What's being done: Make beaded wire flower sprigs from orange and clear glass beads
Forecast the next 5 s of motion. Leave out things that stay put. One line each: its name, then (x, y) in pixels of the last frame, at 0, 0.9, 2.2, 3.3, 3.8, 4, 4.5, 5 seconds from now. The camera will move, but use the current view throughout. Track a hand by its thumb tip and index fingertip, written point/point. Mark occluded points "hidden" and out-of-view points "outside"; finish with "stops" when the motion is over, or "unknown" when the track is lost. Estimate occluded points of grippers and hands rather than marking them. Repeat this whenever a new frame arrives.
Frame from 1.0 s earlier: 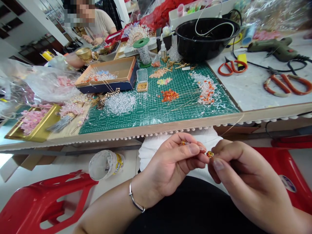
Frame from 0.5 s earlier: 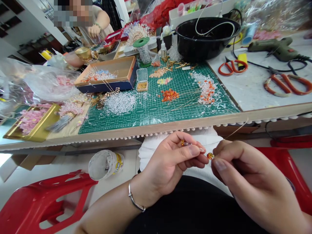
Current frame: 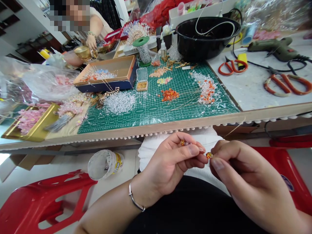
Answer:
orange and clear beaded wire sprig: (202, 152) (202, 155) (201, 153) (199, 153) (200, 156) (200, 158) (200, 157) (201, 169)
left hand: (201, 148)/(195, 146) (210, 156)/(199, 152) (207, 149)/(199, 145) (205, 153)/(190, 145) (206, 156)/(191, 148) (207, 156)/(192, 149) (207, 156)/(192, 149) (212, 168)/(194, 149)
right hand: (211, 159)/(217, 171) (213, 163)/(214, 169) (207, 153)/(208, 167) (209, 157)/(208, 148) (213, 166)/(215, 174) (210, 165)/(212, 173) (206, 164)/(211, 170) (216, 163)/(206, 158)

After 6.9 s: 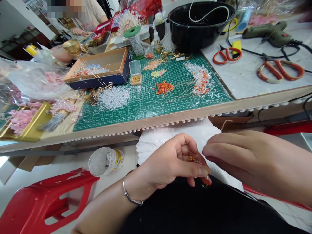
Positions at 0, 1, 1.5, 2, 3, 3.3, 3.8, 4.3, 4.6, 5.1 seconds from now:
orange and clear beaded wire sprig: (202, 173) (189, 133) (198, 134) (217, 158) (215, 143) (217, 152) (215, 129) (210, 135) (209, 136) (212, 135)
left hand: (220, 178)/(197, 154) (193, 127)/(181, 125) (209, 152)/(196, 145) (205, 161)/(208, 170) (204, 160)/(200, 153) (212, 153)/(208, 161) (213, 133)/(211, 138) (209, 138)/(203, 146) (207, 140)/(202, 147) (211, 138)/(206, 142)

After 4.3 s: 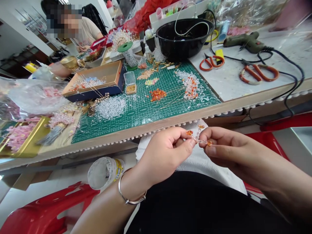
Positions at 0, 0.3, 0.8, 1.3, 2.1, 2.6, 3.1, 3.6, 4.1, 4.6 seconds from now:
orange and clear beaded wire sprig: (199, 137) (198, 139) (200, 137) (199, 117) (199, 133) (207, 143) (206, 151) (197, 150) (193, 150) (188, 135)
left hand: (198, 140)/(193, 148) (196, 142)/(193, 149) (199, 140)/(195, 144) (192, 123)/(194, 127) (193, 139)/(199, 140) (211, 138)/(206, 154) (225, 153)/(207, 162) (207, 150)/(196, 161) (202, 151)/(190, 159) (191, 130)/(187, 143)
right hand: (202, 145)/(200, 145) (200, 153)/(198, 147) (206, 145)/(201, 144) (195, 126)/(196, 126) (204, 139)/(205, 140) (208, 149)/(213, 149) (207, 157)/(212, 160) (203, 150)/(201, 158) (199, 139)/(199, 148) (205, 146)/(192, 139)

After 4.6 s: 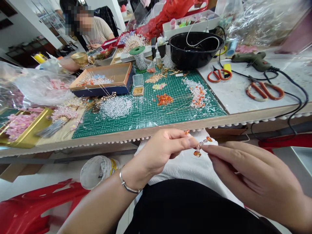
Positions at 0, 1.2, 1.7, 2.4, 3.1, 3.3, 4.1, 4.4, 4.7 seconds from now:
orange and clear beaded wire sprig: (199, 144) (205, 176) (206, 142) (213, 165) (201, 149) (202, 150) (202, 146) (200, 147) (202, 156)
left hand: (204, 140)/(197, 151) (212, 182)/(204, 185) (212, 150)/(202, 145) (224, 175)/(209, 171) (206, 153)/(195, 155) (208, 155)/(198, 154) (205, 149)/(198, 153) (200, 151)/(192, 150) (197, 154)/(195, 155)
right hand: (214, 157)/(202, 149) (205, 152)/(208, 164) (217, 141)/(215, 145) (208, 141)/(210, 151) (221, 160)/(202, 157) (227, 159)/(201, 156) (217, 143)/(207, 127) (199, 150)/(204, 160) (199, 156)/(205, 168)

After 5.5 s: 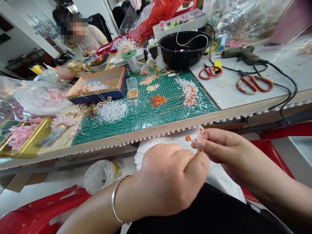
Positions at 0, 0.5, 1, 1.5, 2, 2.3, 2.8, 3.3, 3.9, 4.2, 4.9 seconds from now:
orange and clear beaded wire sprig: (196, 140) (194, 166) (197, 148) (183, 145) (143, 138) (122, 141) (118, 140) (122, 142) (124, 144) (128, 146) (130, 145)
left hand: (195, 163)/(197, 162) (191, 150)/(190, 152) (186, 162)/(185, 166) (184, 147)/(184, 157) (128, 135)/(135, 140) (114, 136)/(120, 142) (111, 134)/(118, 141) (117, 136)/(122, 142) (119, 138)/(124, 144) (123, 139)/(128, 145) (125, 139)/(131, 145)
right hand: (192, 142)/(197, 152) (190, 169)/(199, 176) (197, 147)/(204, 160) (182, 142)/(192, 155) (147, 138)/(152, 143) (140, 102)/(143, 104) (141, 102)/(142, 99) (132, 98)/(135, 99) (138, 93)/(140, 93) (143, 102)/(143, 100) (143, 105)/(142, 103)

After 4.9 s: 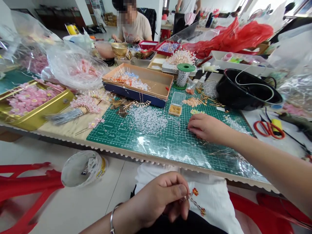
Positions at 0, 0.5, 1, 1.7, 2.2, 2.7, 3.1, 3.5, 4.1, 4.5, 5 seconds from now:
orange and clear beaded wire sprig: (195, 201) (207, 207) (190, 162) hidden hidden (213, 175) outside outside outside outside outside
thin strand of clear beads: hidden hidden hidden (229, 137) (268, 119) (281, 193) outside outside outside outside outside
left hand: (191, 188)/(186, 194) (208, 211)/(202, 206) (201, 167)/(194, 163) (182, 140)/(178, 133) (166, 129)/(162, 122) (231, 163)/(218, 156) outside outside outside outside outside
right hand: (188, 131)/(186, 127) (203, 107)/(204, 104) unknown

